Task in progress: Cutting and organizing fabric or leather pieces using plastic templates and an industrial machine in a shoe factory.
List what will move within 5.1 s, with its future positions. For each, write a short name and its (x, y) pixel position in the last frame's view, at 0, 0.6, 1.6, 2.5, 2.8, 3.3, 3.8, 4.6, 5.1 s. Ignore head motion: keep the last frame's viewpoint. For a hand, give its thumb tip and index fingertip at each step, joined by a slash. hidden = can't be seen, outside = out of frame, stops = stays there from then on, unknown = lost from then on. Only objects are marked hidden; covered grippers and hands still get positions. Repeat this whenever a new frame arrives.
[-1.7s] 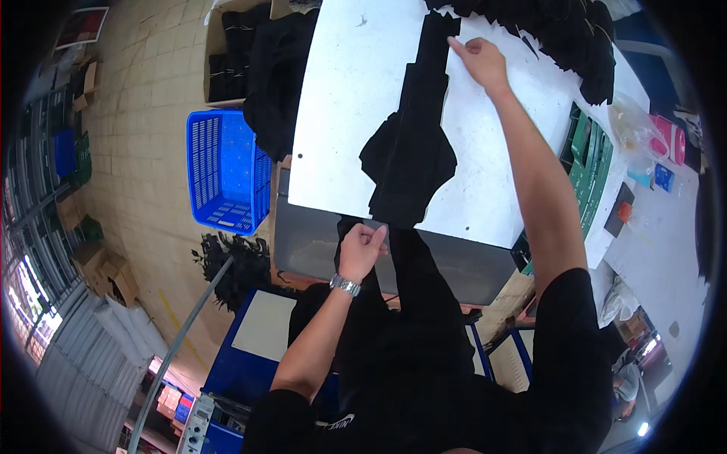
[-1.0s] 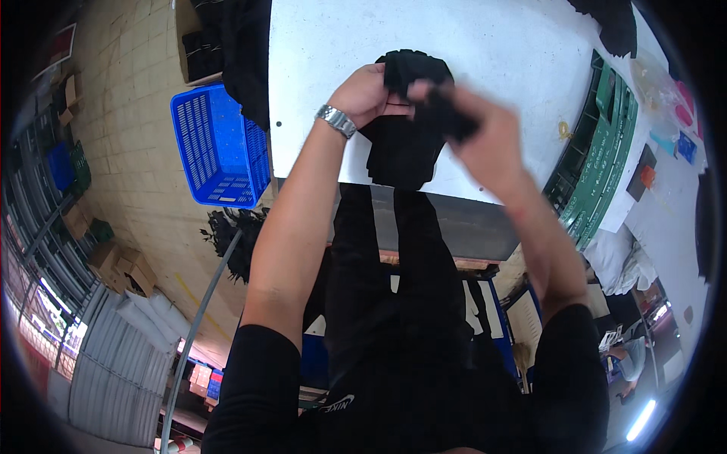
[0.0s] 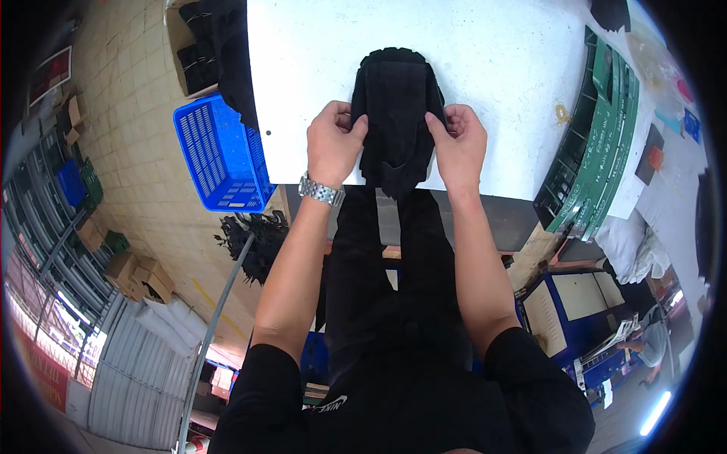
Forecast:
stack of black cut leather pieces: (396, 119) (408, 116) (397, 117) (393, 117) (395, 113) (407, 123) (462, 120) (385, 140) (380, 147)
small bunch of yellow rubber bands: (561, 112) (561, 112) (561, 112) (561, 112) (561, 112) (548, 93) (614, 85) (541, 139) (541, 139)
single yellow rubber band: hidden hidden hidden hidden hidden hidden (593, 106) (422, 105) (428, 116)
left hand: (364, 119)/(353, 119) (381, 113)/(370, 119) (375, 107)/(377, 107) (402, 97)/(367, 99) (411, 101)/(372, 90) (421, 114)/(406, 92) (490, 118)/(471, 92) (358, 112)/(399, 91) (351, 122)/(387, 97)
right hand: (424, 119)/(436, 114) (442, 107)/(445, 106) (411, 115)/(404, 103) (437, 105)/(425, 94) (502, 125)/(507, 118) (558, 104)/(559, 101) (595, 106)/(586, 97) (458, 102)/(451, 94) (434, 112)/(427, 98)

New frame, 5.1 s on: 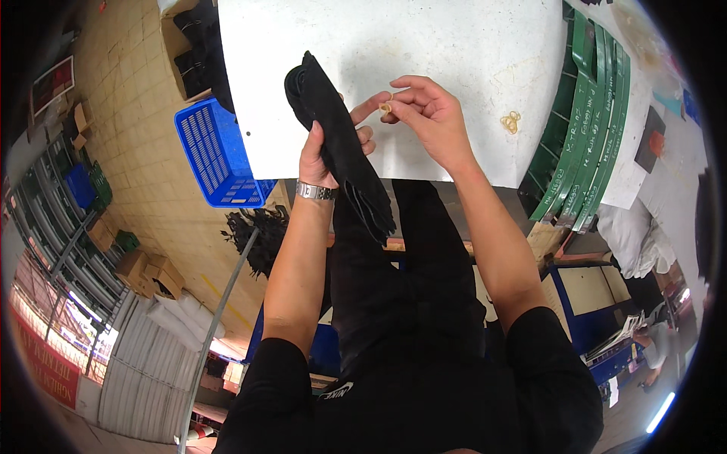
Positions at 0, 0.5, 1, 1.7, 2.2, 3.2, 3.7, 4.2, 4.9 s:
stack of black cut leather pieces: (337, 142) (352, 143) (363, 124) (371, 132) (369, 129) (406, 156) (435, 111) (383, 33) hidden
single yellow rubber band: (385, 108) (392, 106) (399, 110) (425, 100) (376, 146) hidden hidden (377, 8) hidden
left hand: (307, 121)/(344, 94) (323, 123)/(357, 92) (350, 106)/(364, 98) (358, 121)/(387, 108) (384, 128)/(372, 107) (381, 172)/(383, 141) (421, 139)/(406, 116) (353, 92)/(361, 32) (322, 242)/(325, 217)
right hand: (393, 103)/(387, 91) (394, 101)/(397, 92) (408, 97)/(411, 92) (542, 125)/(460, 54) (390, 219)/(369, 124) (443, 253)/(404, 88) (405, 190)/(412, 127) (420, 36)/(422, 22) (453, 196)/(457, 195)

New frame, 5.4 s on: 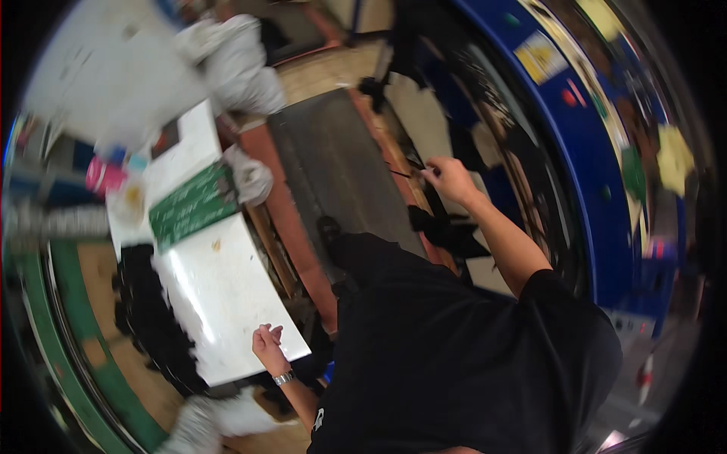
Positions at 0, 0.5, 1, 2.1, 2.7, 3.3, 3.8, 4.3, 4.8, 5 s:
long green cutting die: hidden hidden hidden (507, 102) (507, 102) (507, 100) (507, 99) (509, 99) (460, 81) (429, 84)
long green cutting die: hidden hidden hidden (563, 199) (563, 199) (567, 196) (571, 178) (544, 93) (464, 52) (423, 51)
left hand: (261, 325)/(271, 326) (350, 183)/(350, 194) (440, 139)/(436, 141) (471, 86)/(468, 88) (525, 104)/(519, 114) (520, 99)/(519, 101) (515, 92)/(511, 92) (518, 88)/(515, 91) (474, 78)/(473, 79) (441, 76)/(438, 76)
right hand: (427, 173)/(430, 168) (516, 218)/(528, 216) (512, 219)/(522, 218) (596, 112)/(599, 113) (562, 245)/(566, 242) (578, 239)/(579, 239) (585, 217)/(582, 221) (559, 130)/(553, 132) (488, 86)/(482, 84) (455, 83)/(450, 81)

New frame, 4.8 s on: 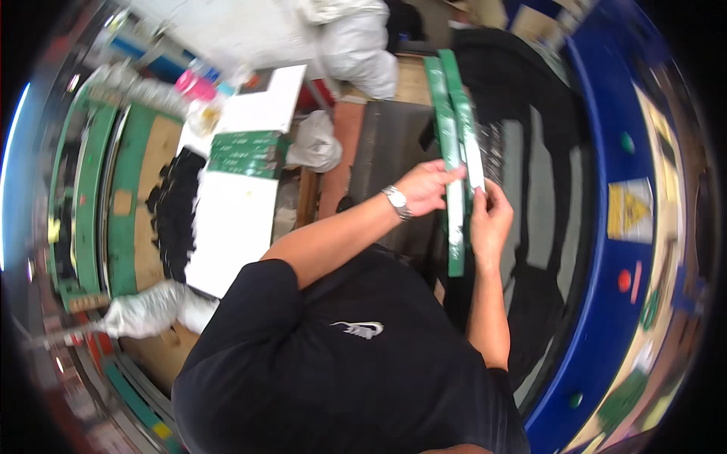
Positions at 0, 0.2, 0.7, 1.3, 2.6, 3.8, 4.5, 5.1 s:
long green cutting die: (450, 165) (415, 151) (314, 124) (250, 130) (250, 130) hidden hidden hidden
long green cutting die: (467, 131) (410, 111) (284, 103) (240, 120) (243, 113) hidden hidden hidden
green-handled scissors: (650, 306) (650, 306) hidden hidden hidden (635, 334) (509, 162) (527, 116)
large black leather hide with cutouts: (525, 193) (525, 193) (525, 193) (525, 193) (525, 193) (525, 193) (525, 193) (535, 111)
left hand: (462, 170)/(469, 170) (426, 148)/(430, 146) (314, 115)/(317, 114) (249, 169)/(260, 169) (320, 137)/(326, 141) (394, 122)/(397, 124) (471, 99)/(465, 112) (477, 97)/(472, 104)
right hand: (480, 189)/(480, 182) (435, 164)/(437, 158) (317, 122)/(322, 114) (266, 123)/(269, 118) (420, 183)/(426, 180) (638, 341)/(641, 340) (491, 174)/(481, 179) (510, 137)/(489, 143)

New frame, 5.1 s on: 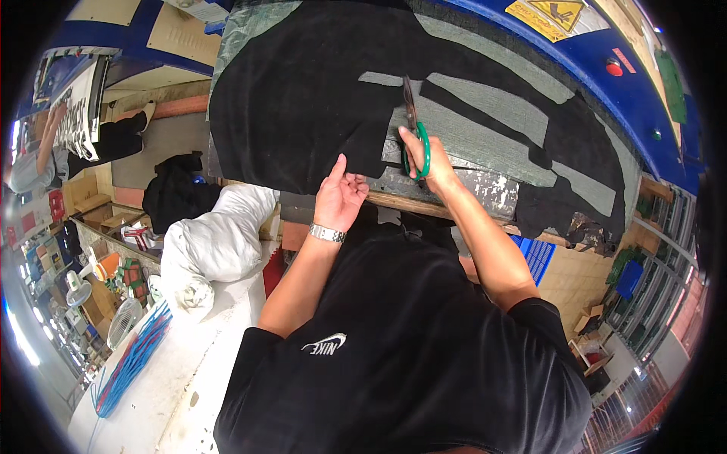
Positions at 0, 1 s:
green-handled scissors: (415, 131) (446, 122)
large black leather hide with cutouts: (386, 96) (395, 60)
left hand: (338, 158)/(347, 166) (292, 147)/(313, 145)
right hand: (402, 126)/(411, 158) (456, 110)/(426, 148)

